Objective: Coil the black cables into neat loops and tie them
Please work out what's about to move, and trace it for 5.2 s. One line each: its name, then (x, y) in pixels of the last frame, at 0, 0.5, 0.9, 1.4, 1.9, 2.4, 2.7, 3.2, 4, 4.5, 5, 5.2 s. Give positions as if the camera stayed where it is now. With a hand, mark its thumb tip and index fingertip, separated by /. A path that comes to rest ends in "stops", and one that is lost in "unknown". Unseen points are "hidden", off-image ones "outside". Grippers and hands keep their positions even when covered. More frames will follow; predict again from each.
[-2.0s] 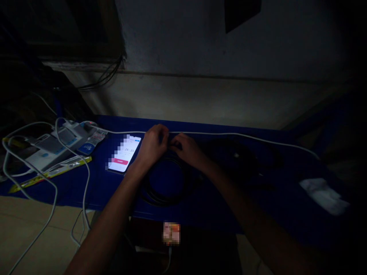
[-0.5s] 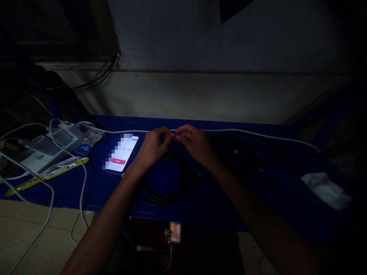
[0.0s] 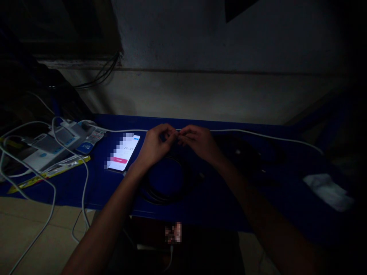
coiled black cable: (166, 176) (166, 176) (166, 176) (165, 176) (167, 171) (169, 167) (170, 168) (170, 165) (172, 163) stops
left hand: (176, 133)/(177, 136) (177, 134)/(179, 137) (176, 134)/(178, 137) (176, 157)/(173, 150) (172, 152)/(174, 149) (173, 149)/(176, 142) (170, 149)/(176, 144) (170, 146)/(173, 145) (171, 143)/(176, 141) (167, 147)/(178, 140) stops
right hand: (177, 137)/(179, 135) (182, 135)/(178, 134) (181, 136)/(177, 135) (179, 138)/(175, 137) (177, 144)/(172, 144) (178, 146)/(174, 147) (177, 148)/(173, 150) (177, 145)/(173, 148) (175, 143)/(173, 143) (176, 143)/(173, 142) (176, 142)/(174, 142) (176, 143)/(177, 140)

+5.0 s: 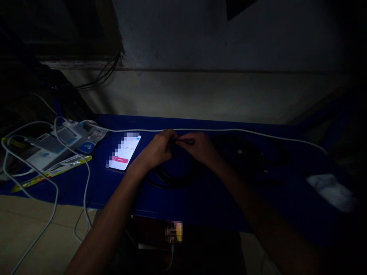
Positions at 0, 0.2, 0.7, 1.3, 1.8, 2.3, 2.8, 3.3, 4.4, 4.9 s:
coiled black cable: (174, 163) (175, 163) (175, 163) (176, 163) (177, 163) (176, 164) (173, 165) (173, 167) (231, 151) (230, 152)
left hand: (168, 147)/(180, 140) (168, 146)/(179, 140) (169, 145)/(179, 141) (171, 143)/(179, 141) (188, 203)/(191, 185) (188, 193)/(188, 188) (183, 194)/(187, 192) (184, 197)/(187, 197) (256, 179)/(255, 170) (254, 184)/(253, 167)
right hand: (177, 142)/(175, 142) (178, 142)/(178, 140) (178, 143)/(177, 140) (181, 144)/(179, 141) (181, 144)/(179, 142) (182, 145)/(178, 143) (179, 148)/(177, 146) (179, 148)/(176, 147) (243, 137)/(241, 135) (269, 144)/(264, 143)

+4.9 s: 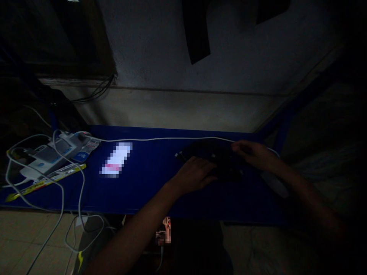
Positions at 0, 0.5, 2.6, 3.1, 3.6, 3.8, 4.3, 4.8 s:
coiled black cable: (204, 156) (204, 156) (214, 162) stops
coiled black cable: hidden hidden hidden (148, 188) (152, 188) (153, 185) (155, 178) (156, 173)
left hand: (218, 179)/(218, 166) (219, 181)/(218, 168) (189, 168)/(197, 163) (120, 182)/(134, 179) (140, 186)/(131, 167) (143, 187)/(152, 174) (155, 202)/(161, 195) (156, 194)/(156, 191)
right hand: (232, 148)/(230, 148) (244, 144)/(253, 154) unknown

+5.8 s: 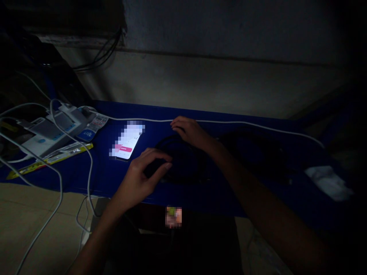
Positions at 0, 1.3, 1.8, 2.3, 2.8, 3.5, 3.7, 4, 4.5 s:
left hand: (169, 165)/(171, 161) (175, 128)/(176, 129) (174, 126)/(176, 128) (173, 127)/(177, 127) (170, 122)/(172, 124) (178, 141)/(175, 139) (180, 138)/(178, 137) (179, 134)/(177, 135) (179, 134)/(172, 138)
right hand: (173, 129)/(168, 132) (177, 127)/(174, 127) (175, 125)/(175, 125) (177, 119)/(179, 119) (180, 115)/(182, 116) (185, 130)/(184, 130) (185, 129)/(185, 129) (182, 130)/(182, 130) (183, 127)/(184, 128)

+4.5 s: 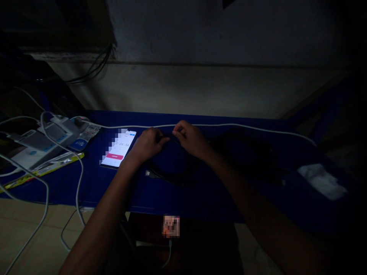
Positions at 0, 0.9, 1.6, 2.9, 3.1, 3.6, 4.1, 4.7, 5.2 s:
left hand: (169, 138)/(163, 143) (167, 138)/(168, 141) (166, 135)/(171, 134) (166, 136)/(171, 138) (167, 136)/(172, 135) (167, 136)/(169, 130) (168, 135)/(168, 135) stops
right hand: (173, 132)/(175, 132) (171, 135)/(170, 136) (170, 137)/(173, 132) (168, 135)/(167, 134) (168, 135)/(167, 133) (169, 135)/(169, 134) stops

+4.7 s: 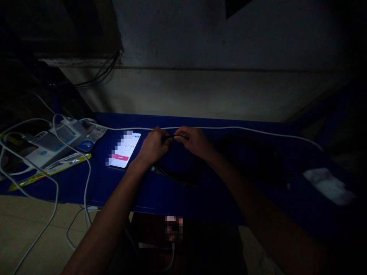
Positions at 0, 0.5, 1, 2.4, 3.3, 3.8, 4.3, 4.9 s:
left hand: (171, 137)/(170, 140) (170, 138)/(170, 139) (170, 137)/(170, 138) (170, 138)/(170, 138) (167, 128)/(174, 124) (171, 118)/(171, 115) (178, 127)/(175, 123) (179, 191)/(183, 168)
right hand: (175, 137)/(174, 136) (176, 138)/(174, 136) (175, 137)/(173, 135) (176, 139)/(173, 136) (175, 131)/(174, 127) (179, 121)/(180, 117) (176, 126)/(177, 126) (186, 158)/(184, 158)

